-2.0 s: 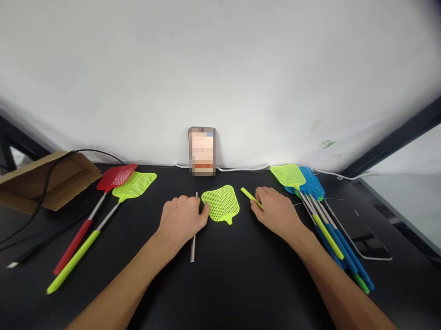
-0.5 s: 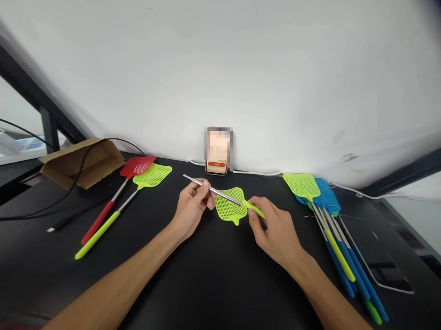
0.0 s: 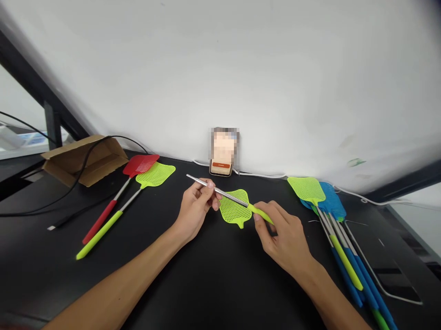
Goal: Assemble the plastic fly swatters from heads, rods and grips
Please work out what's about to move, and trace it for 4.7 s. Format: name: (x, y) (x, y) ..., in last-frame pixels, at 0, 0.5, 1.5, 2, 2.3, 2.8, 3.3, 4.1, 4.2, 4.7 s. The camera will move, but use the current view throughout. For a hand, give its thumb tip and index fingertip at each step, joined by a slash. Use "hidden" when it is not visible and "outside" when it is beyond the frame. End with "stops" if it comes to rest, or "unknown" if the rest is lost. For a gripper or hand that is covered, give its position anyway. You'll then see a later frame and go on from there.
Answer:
telescopic metal rod: (218, 191) (217, 190) (218, 195) (221, 205) (222, 205) (224, 209) (226, 213) (237, 229) (242, 228) (274, 227)
lime green handle grip: (263, 214) (263, 214) (261, 218) (253, 224) (254, 225) (254, 232) (226, 263) (201, 267) (199, 269) (205, 268)
left hand: (216, 182)/(214, 189) (216, 183)/(214, 189) (214, 181)/(218, 193) (227, 194)/(218, 218) (228, 195)/(218, 219) (231, 201)/(221, 225) (232, 199)/(231, 223) (248, 219)/(242, 238) (250, 222)/(243, 241) (257, 238)/(248, 254)
right hand: (258, 216)/(252, 211) (259, 216)/(251, 209) (257, 217)/(253, 214) (253, 224)/(246, 219) (250, 224)/(245, 217) (245, 227)/(242, 229) (227, 238)/(226, 253) (260, 206)/(254, 211) (277, 197)/(272, 201) (332, 187)/(328, 192)

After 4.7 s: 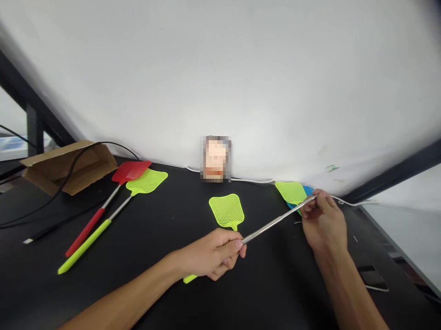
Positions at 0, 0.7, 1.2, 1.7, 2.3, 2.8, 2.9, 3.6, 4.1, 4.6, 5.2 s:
lime green mesh swatter head: (227, 210) (227, 210) (227, 210) (227, 210) (227, 210) (228, 208) (229, 213) (278, 193) (277, 194) (268, 201) (283, 211)
telescopic metal rod: (263, 229) (263, 230) (247, 230) (229, 236) (201, 205) (208, 211) (210, 212) (231, 228) (231, 226) (228, 228) (234, 249)
lime green handle grip: (198, 273) (196, 274) (197, 275) (196, 280) (190, 251) (195, 256) (194, 256) hidden hidden hidden (199, 289)
left hand: (248, 240)/(239, 256) (247, 239)/(239, 257) (243, 235)/(240, 250) (237, 224)/(236, 242) (207, 191)/(212, 194) (214, 197)/(217, 197) (217, 200)/(220, 200) (242, 227)/(245, 225) (241, 226)/(245, 223) (241, 225)/(243, 224) (248, 238)/(257, 249)
right hand: (311, 191)/(309, 196) (308, 192)/(311, 199) (281, 198)/(279, 202) (242, 217)/(237, 230) (239, 208)/(244, 201) (219, 218)/(232, 205) (225, 216)/(233, 212) (270, 210)/(265, 215) (267, 211)/(263, 221) (257, 218)/(253, 232) (286, 205)/(264, 199)

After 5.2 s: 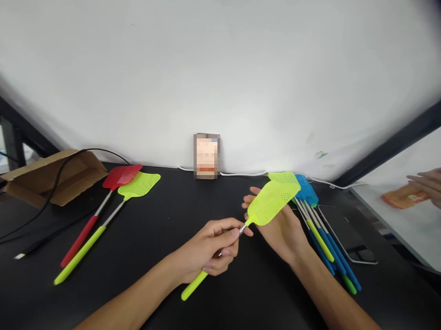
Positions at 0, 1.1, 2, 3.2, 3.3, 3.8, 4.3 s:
lime green mesh swatter head: (273, 200) (275, 201) (199, 168) (285, 183) stops
telescopic metal rod: (230, 241) (234, 237) (223, 218) (296, 210) (302, 209) stops
lime green handle grip: (197, 282) hidden (240, 254) (326, 241) stops
lime green mesh swatter head: (140, 184) (140, 184) (140, 184) (140, 184) (140, 184) (151, 188) (134, 159)
telescopic metal rod: (114, 214) (114, 214) (114, 214) (114, 214) (114, 214) (148, 202) (182, 190)
lime green handle grip: (80, 255) (80, 255) (80, 255) (80, 255) (80, 255) (109, 242) (213, 211)
left hand: (242, 229)/(251, 238) (240, 233)/(240, 251) (219, 205)/(221, 210) (200, 197)/(206, 197) (171, 187)/(175, 184) (137, 209)/(128, 213) unknown
right hand: (276, 194)/(256, 191) (263, 213)/(263, 227) (230, 229)/(224, 221) (276, 209)/(277, 198) (242, 211)/(239, 201) (221, 220)/(216, 212) (224, 210)/(214, 213)

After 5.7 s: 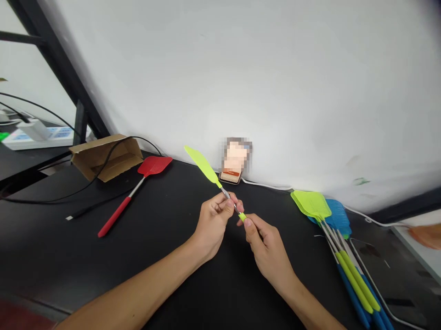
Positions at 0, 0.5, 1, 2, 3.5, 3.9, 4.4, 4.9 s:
lime green mesh swatter head: (203, 165) (202, 168) (150, 142) (265, 198) (284, 213) (270, 209) stops
telescopic metal rod: (231, 201) (230, 202) (192, 181) (221, 248) (214, 225) (210, 239) (210, 238) (219, 242)
lime green handle grip: (252, 228) (252, 231) (262, 222) hidden (265, 226) (265, 226) (265, 226) (258, 223)
left hand: (238, 197)/(238, 204) (237, 195)/(235, 201) (190, 166)/(190, 168) (249, 217)/(245, 231) (235, 203)/(234, 205) (224, 211)/(227, 209) (225, 214)/(212, 225) (227, 214)/(218, 223)
right hand: (245, 221)/(237, 228) (245, 226)/(239, 217) (256, 221)/(252, 217) (266, 217)/(257, 211) (291, 206)/(296, 200) (278, 213)/(282, 202) (264, 222)/(270, 227) (258, 220)/(261, 226)

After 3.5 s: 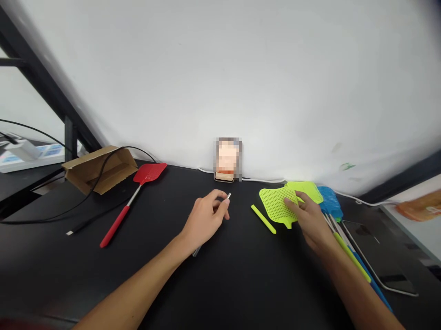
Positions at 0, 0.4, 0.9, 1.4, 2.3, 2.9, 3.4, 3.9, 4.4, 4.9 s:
lime green mesh swatter head: (279, 204) (266, 203) stops
telescopic metal rod: (212, 224) (211, 237) (212, 235) (221, 237) (217, 208) (230, 220) (219, 200) (209, 191) (213, 192) (214, 191)
lime green handle grip: (263, 219) (263, 219) (263, 219) (255, 218) (272, 209) (267, 201) (256, 206) (247, 221) (253, 222) (255, 222)
left hand: (230, 200)/(230, 202) (222, 210)/(225, 207) (223, 213)/(211, 224) (225, 212)/(217, 221) (227, 190)/(231, 201) (240, 208)/(244, 218) (212, 179)/(213, 187) (198, 177)/(199, 181) (202, 177)/(202, 182) (203, 176)/(203, 182)
right hand: (284, 197)/(289, 191) (273, 205)/(277, 195) (260, 216)/(267, 220) (255, 214)/(258, 219) (268, 209)/(263, 207) (270, 192)/(262, 198) (261, 205)/(256, 208) (247, 224)/(253, 231) (249, 222)/(248, 215) (250, 222)/(247, 214)

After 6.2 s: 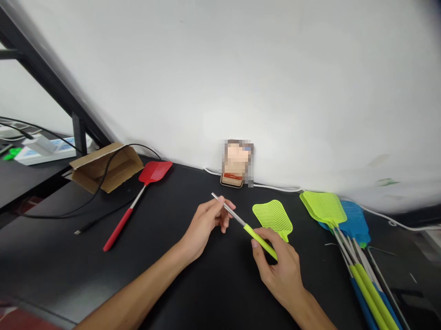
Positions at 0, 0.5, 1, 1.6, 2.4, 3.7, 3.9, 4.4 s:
lime green mesh swatter head: (273, 218) (273, 218) (273, 218) (273, 218) (272, 217) (286, 213) stops
telescopic metal rod: (230, 211) (232, 214) (237, 221) (238, 226) (237, 217) (247, 239) stops
lime green handle grip: (262, 242) (264, 245) (266, 249) (266, 253) (215, 262) hidden hidden hidden
left hand: (225, 197)/(235, 209) (225, 196)/(228, 208) (231, 205)/(233, 217) (234, 211)/(238, 222) (241, 214)/(240, 232) (250, 239)/(262, 237) (248, 239)/(264, 228) (247, 241)/(265, 228)
right hand: (256, 242)/(253, 234) (258, 242)/(256, 237) (258, 244)/(258, 239) (256, 247)/(255, 242) (270, 220)/(289, 206) (298, 213)/(296, 213) stops

